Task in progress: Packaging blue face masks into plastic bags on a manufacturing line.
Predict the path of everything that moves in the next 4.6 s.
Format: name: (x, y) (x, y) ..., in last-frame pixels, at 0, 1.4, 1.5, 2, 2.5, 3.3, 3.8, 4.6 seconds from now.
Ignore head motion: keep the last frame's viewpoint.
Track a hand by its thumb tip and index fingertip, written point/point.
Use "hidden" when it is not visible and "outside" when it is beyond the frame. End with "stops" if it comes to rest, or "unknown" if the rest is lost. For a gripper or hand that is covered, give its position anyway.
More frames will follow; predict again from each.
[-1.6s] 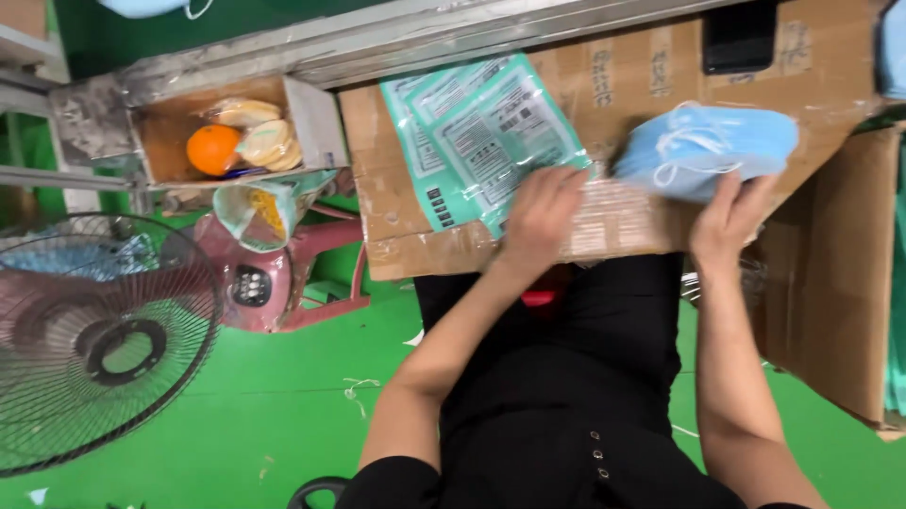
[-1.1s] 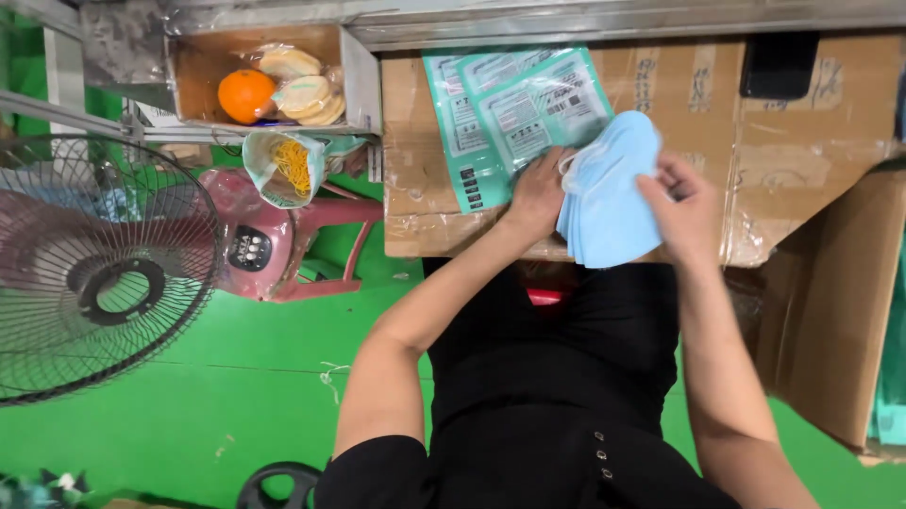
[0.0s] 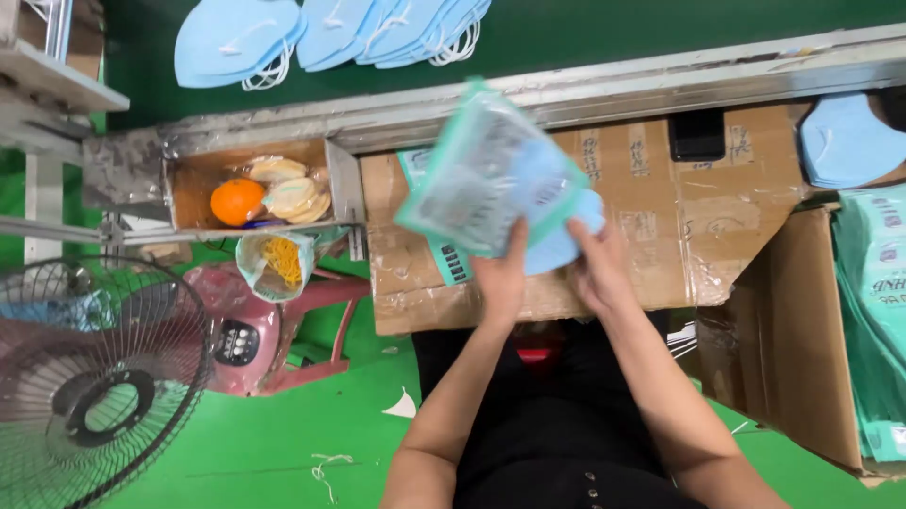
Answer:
stack of blue face masks: (555, 209) (581, 270) (581, 279) (560, 296) (554, 276) hidden hidden hidden
green printed plastic bag: (491, 173) (577, 262) (579, 268) (563, 278) (558, 262) hidden hidden hidden
pile of green plastic bags: (442, 247) (442, 247) (442, 247) (442, 247) (442, 247) (467, 213) (465, 200) (465, 200)
stack of blue face masks: hidden (215, 32) (215, 32) (215, 32) (215, 32) (333, 20) (378, 16) (639, 195)
left hand: (522, 224)/(506, 208) (516, 248)/(515, 238) (521, 250)/(519, 243) (535, 264)/(531, 256) (526, 258)/(513, 242) (456, 239)/(415, 218) (430, 26)/outside (612, 262)/(583, 167)
right hand: (564, 228)/(570, 213) (644, 208)/(646, 196) (645, 207)/(645, 201) (589, 240)/(582, 228) (563, 250)/(570, 238) (521, 228)/(542, 182) (546, 219)/(556, 178) (621, 241)/(662, 177)

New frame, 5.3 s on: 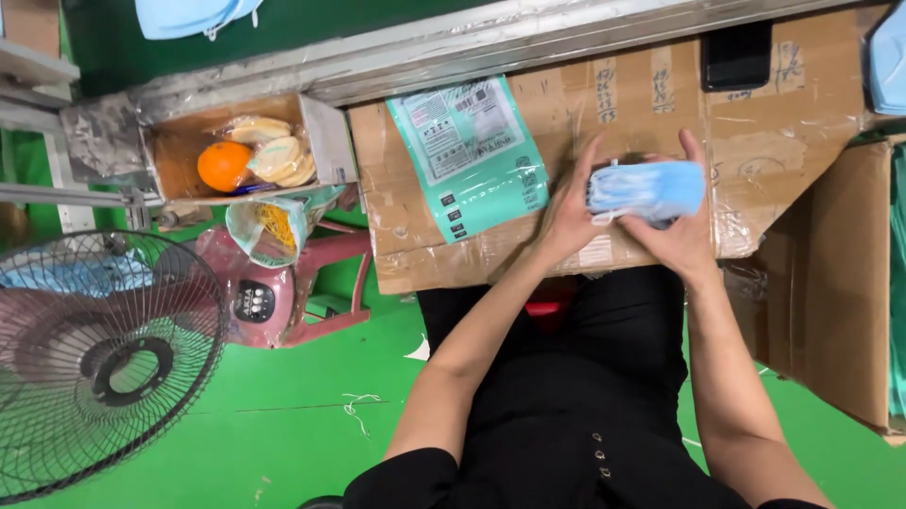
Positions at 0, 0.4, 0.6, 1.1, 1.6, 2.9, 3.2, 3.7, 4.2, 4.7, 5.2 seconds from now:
stack of blue face masks: (647, 189) (621, 173) (527, 192) (494, 224) (536, 221) (585, 263) (581, 269) (574, 265) (595, 268) (621, 271) (852, 35)
green printed plastic bag: hidden (474, 162) (467, 143) (492, 133) (510, 146) (583, 218) (580, 231) (584, 203) (576, 230) (579, 231) (821, 66)
left hand: (628, 220)/(596, 138) (486, 184)/(484, 168) (472, 185)/(478, 162) (500, 180)/(497, 175) (532, 210)/(520, 190) (516, 203)/(516, 191) (530, 209)/(528, 204) (549, 205)/(541, 185) (562, 229)/(556, 212) (569, 233)/(566, 223) (460, 184)/(451, 149)
right hand: (619, 221)/(684, 140) (673, 159)/(668, 146) (578, 169)/(582, 149) (540, 186)/(557, 169) (574, 171)/(629, 129) (660, 171)/(664, 159) (635, 180)/(639, 179) (604, 190)/(607, 171) (599, 232)/(601, 210) (594, 234)/(596, 215) (809, 102)/(812, 80)

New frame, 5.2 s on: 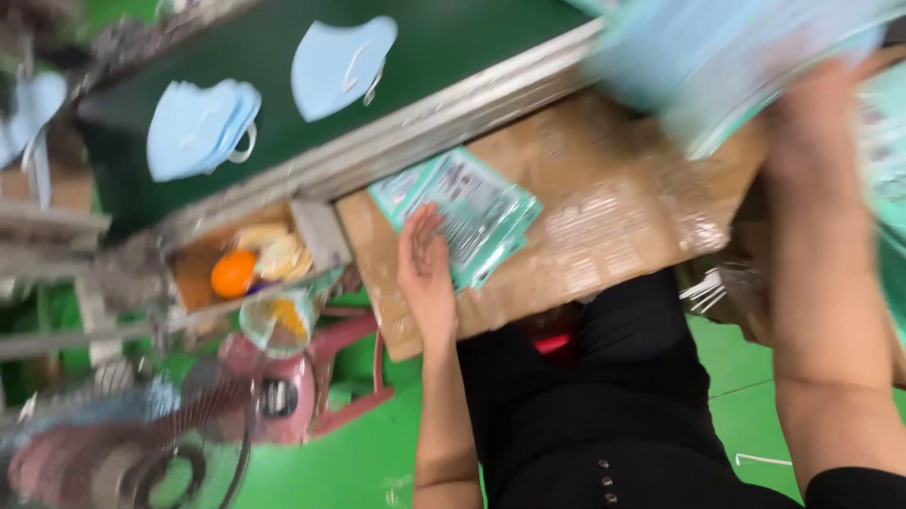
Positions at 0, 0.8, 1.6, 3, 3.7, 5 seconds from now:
pile of green plastic bags: (460, 215) (439, 213) (390, 267) stops
single blue face mask: (340, 66) hidden (316, 41) hidden hidden hidden
stack of blue face masks: (201, 127) (201, 127) (201, 127) (201, 127) (309, 66) (600, 246)
left hand: (442, 240)/(427, 211) (421, 247)/(390, 229) (334, 38)/(323, 20) (458, 148)/(431, 104) (358, 71)/(351, 46) (594, 252)/(572, 193)
right hand: (729, 96)/(727, 76) (493, 247)/(504, 191) (536, 193)/(523, 175) (548, 204)/(531, 186) (553, 207)/(539, 190) (587, 263)/(619, 188)

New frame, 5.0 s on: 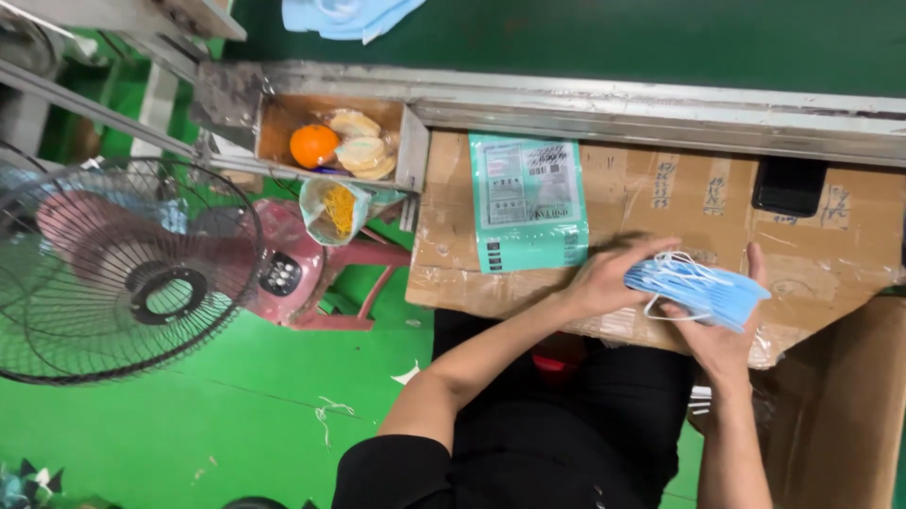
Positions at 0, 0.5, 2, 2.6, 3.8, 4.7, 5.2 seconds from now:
stack of blue face masks: (697, 290) (659, 266) (574, 274) (604, 290) (615, 295) (607, 331) (859, 140)
green printed plastic bag: hidden hidden (528, 207) (572, 211) (627, 294) (623, 317) (852, 131)
left hand: (660, 298)/(672, 235) (590, 281)/(594, 249) (545, 264)/(549, 244) (595, 288)/(589, 278) (607, 308)/(607, 270) (582, 291)/(576, 288) (575, 125)/(545, 58)
right hand: (653, 304)/(727, 250) (687, 277)/(709, 255) (594, 264)/(613, 241) (617, 273)/(630, 257) (646, 306)/(663, 285) (670, 291)/(672, 291) (833, 200)/(841, 201)

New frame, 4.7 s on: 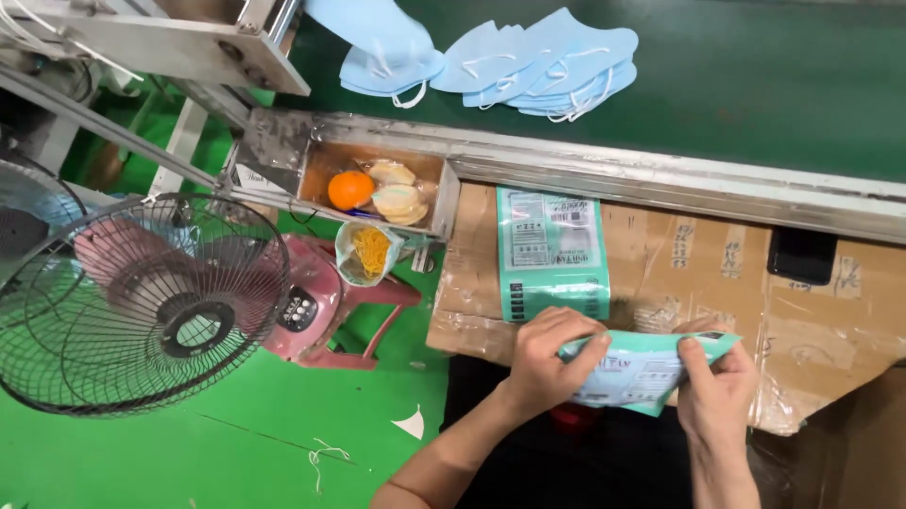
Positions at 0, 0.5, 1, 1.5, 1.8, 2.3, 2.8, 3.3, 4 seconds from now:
stack of blue face masks: (630, 379) (861, 219) (902, 189) outside outside outside outside outside hidden
green printed plastic bag: (644, 368) (853, 212) outside outside outside outside outside outside hidden
stack of blue face masks: (545, 66) (545, 66) (623, 142) (719, 348) (735, 346) (740, 349) (729, 362) (725, 351) (800, 336)
single blue face mask: hidden hidden hidden (633, 406) (633, 406) (633, 406) (633, 406) (633, 406) (638, 375)
left hand: (604, 339)/(599, 336) (600, 186)/(579, 126) (605, 163)/(643, 141) (680, 373)/(686, 277) (690, 364)/(695, 292) (694, 372)/(698, 298) (691, 383)/(689, 296) (686, 359)/(686, 305) (616, 335)/(621, 316)
right hand: (684, 347)/(687, 348) (838, 272)/(845, 274) (736, 303)/(788, 257) (707, 369)/(746, 314) (705, 365)/(780, 309) (696, 369)/(752, 319) (689, 370)/(728, 333) (724, 361)/(725, 341) (816, 368)/(845, 356)

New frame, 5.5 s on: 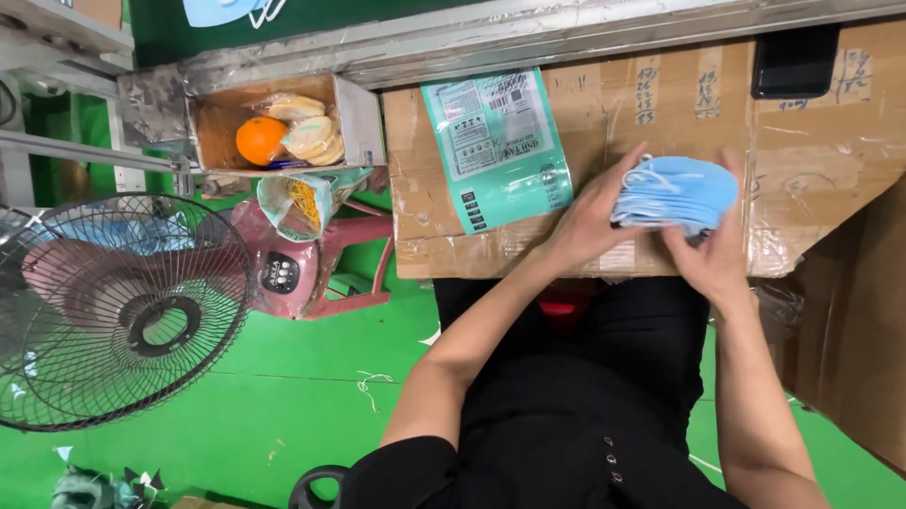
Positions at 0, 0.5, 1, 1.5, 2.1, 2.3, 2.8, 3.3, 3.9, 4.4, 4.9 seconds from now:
stack of blue face masks: (675, 194) (701, 189) outside (544, 212) (583, 207) (579, 204) (572, 135) (563, 234) (596, 257) (577, 263) hidden
green printed plastic bag: hidden hidden (498, 165) (454, 153) (550, 138) (530, 151) (568, 142) (547, 232) (602, 239) (583, 249) hidden
left hand: (649, 236)/(637, 149) (512, 205)/(516, 188) (496, 186)/(497, 175) (499, 201)/(494, 190) (497, 215)/(465, 167) (550, 218)/(540, 193) (600, 248)/(617, 236) (533, 245)/(535, 227) (549, 243)/(548, 231) (546, 241)/(543, 235) outside
right hand: (674, 223)/(730, 168) (726, 204)/(736, 175) outside (564, 191)/(572, 172) (602, 192)/(609, 174) (592, 189)/(624, 157) (604, 194)/(597, 183) (603, 233)/(609, 205) (663, 205)/(669, 200) (608, 228)/(610, 213) (854, 87)/(854, 84)

